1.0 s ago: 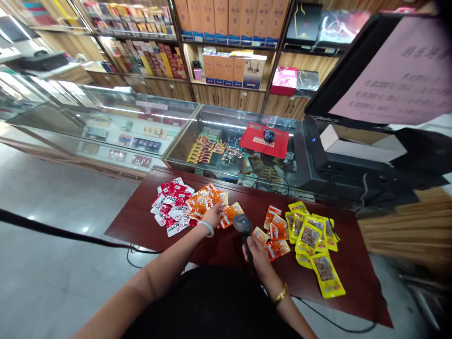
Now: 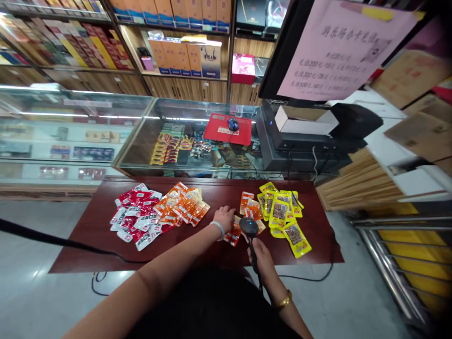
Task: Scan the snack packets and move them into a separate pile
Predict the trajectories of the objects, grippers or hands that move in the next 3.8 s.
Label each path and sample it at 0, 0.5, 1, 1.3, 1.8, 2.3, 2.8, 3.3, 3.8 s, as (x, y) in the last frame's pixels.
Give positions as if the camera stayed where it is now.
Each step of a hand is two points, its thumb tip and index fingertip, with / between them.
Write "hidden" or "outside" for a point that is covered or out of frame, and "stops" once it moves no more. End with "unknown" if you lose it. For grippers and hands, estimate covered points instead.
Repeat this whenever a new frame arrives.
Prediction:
black handheld barcode scanner: (249, 230) (233, 230) (213, 230) (236, 230) (258, 236) (232, 224) (231, 224) (262, 234) (251, 224)
orange snack packet: (234, 232) (220, 219) (198, 212) (193, 207) (193, 207) hidden hidden hidden hidden
orange snack packet: (254, 211) (254, 211) (254, 211) (254, 211) (253, 212) (215, 220) (176, 199) hidden hidden
orange snack packet: hidden hidden hidden hidden hidden (253, 213) (253, 213) (256, 207) (240, 213)
left hand: (234, 227)/(235, 212) (214, 212)/(216, 215) (189, 208)/(191, 211) (218, 204)/(217, 197) (247, 212)/(246, 211) (209, 216)/(210, 217) (182, 205)/(175, 200) (254, 212)/(244, 204) (235, 218)/(230, 213)
right hand: (253, 239)/(250, 245) (240, 239)/(239, 245) (222, 237)/(218, 238) (245, 239)/(241, 244) (266, 246)/(261, 250) (240, 232)/(240, 239) (239, 234)/(239, 240) (270, 244)/(265, 252) (258, 234)/(253, 236)

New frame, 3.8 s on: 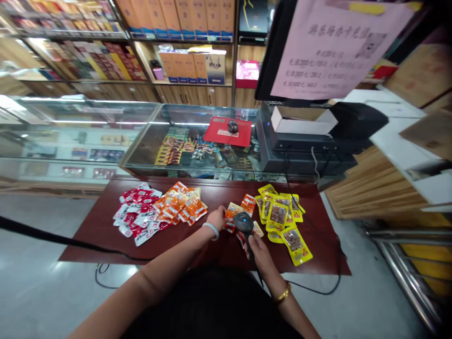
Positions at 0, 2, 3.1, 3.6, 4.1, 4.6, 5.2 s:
black handheld barcode scanner: (244, 225) (222, 231) (256, 238) (224, 235) (242, 235) (291, 237) (257, 223)
orange snack packet: (255, 232) (255, 232) (243, 227) (186, 204) (185, 198) hidden hidden
yellow snack packet: hidden hidden hidden hidden hidden (267, 225) (235, 218)
right hand: (249, 235)/(245, 237) (229, 241)/(228, 246) (263, 250)/(259, 255) (229, 247)/(228, 252) (247, 248)/(245, 256) (297, 249)/(289, 256) (265, 235)/(261, 242)

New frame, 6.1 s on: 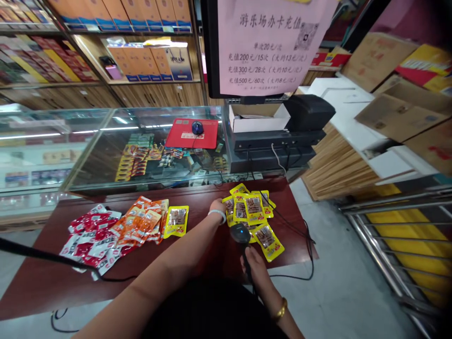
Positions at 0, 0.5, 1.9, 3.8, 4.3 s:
black handheld barcode scanner: (241, 235) (212, 229) (214, 237) (248, 243) (231, 230)
yellow snack packet: (230, 208) (202, 225) (188, 217) stops
yellow snack packet: (241, 208) (241, 208) (210, 213) (181, 199) (181, 199)
yellow snack packet: hidden (238, 227) (238, 227) (246, 213) (217, 224)
left hand: (228, 202)/(226, 205) (198, 216)/(197, 219) (202, 219)/(202, 219) (253, 207)/(253, 208) (217, 220)/(216, 220)
right hand: (246, 248)/(243, 254) (218, 239)/(218, 243) (221, 247)/(220, 251) (253, 256)/(249, 264) (237, 242)/(235, 250)

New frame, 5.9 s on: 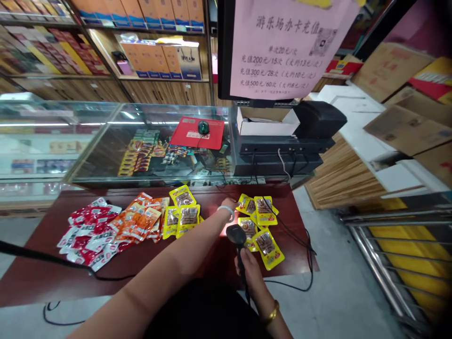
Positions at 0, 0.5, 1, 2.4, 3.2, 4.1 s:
black handheld barcode scanner: (237, 236) (244, 239) (223, 233) (224, 240) (261, 258) (230, 238)
yellow snack packet: (246, 204) hidden hidden (200, 201) stops
yellow snack packet: (248, 230) (248, 230) (248, 230) (209, 232) (196, 215) hidden
yellow snack packet: (268, 249) (268, 249) (268, 249) (268, 249) (271, 248) (201, 224)
right hand: (242, 249)/(240, 257) (249, 250)/(244, 257) (228, 245)/(227, 252) (229, 253)/(228, 258) (266, 270)/(257, 273) (238, 252)/(235, 255)

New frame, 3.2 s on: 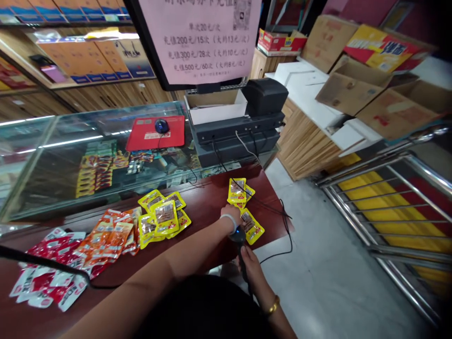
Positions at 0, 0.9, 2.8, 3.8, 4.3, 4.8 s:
black handheld barcode scanner: (238, 237) (204, 228) (191, 230) (240, 221) (199, 224) (216, 214)
yellow snack packet: (250, 226) (176, 224) (168, 222) stops
yellow snack packet: (237, 190) (237, 190) (151, 223) stops
yellow snack packet: (249, 193) (249, 193) (249, 193) (228, 199) (185, 224) (122, 237)
left hand: (245, 224)/(237, 214) (166, 222)/(164, 220) (154, 231)/(145, 229) (222, 202)/(221, 202) (181, 227)/(178, 232) (126, 241)/(121, 245)
right hand: (242, 246)/(237, 251) (211, 238)/(212, 242) (197, 238)/(200, 245) (246, 230)/(242, 235) (207, 231)/(209, 245) (215, 229)/(223, 215)

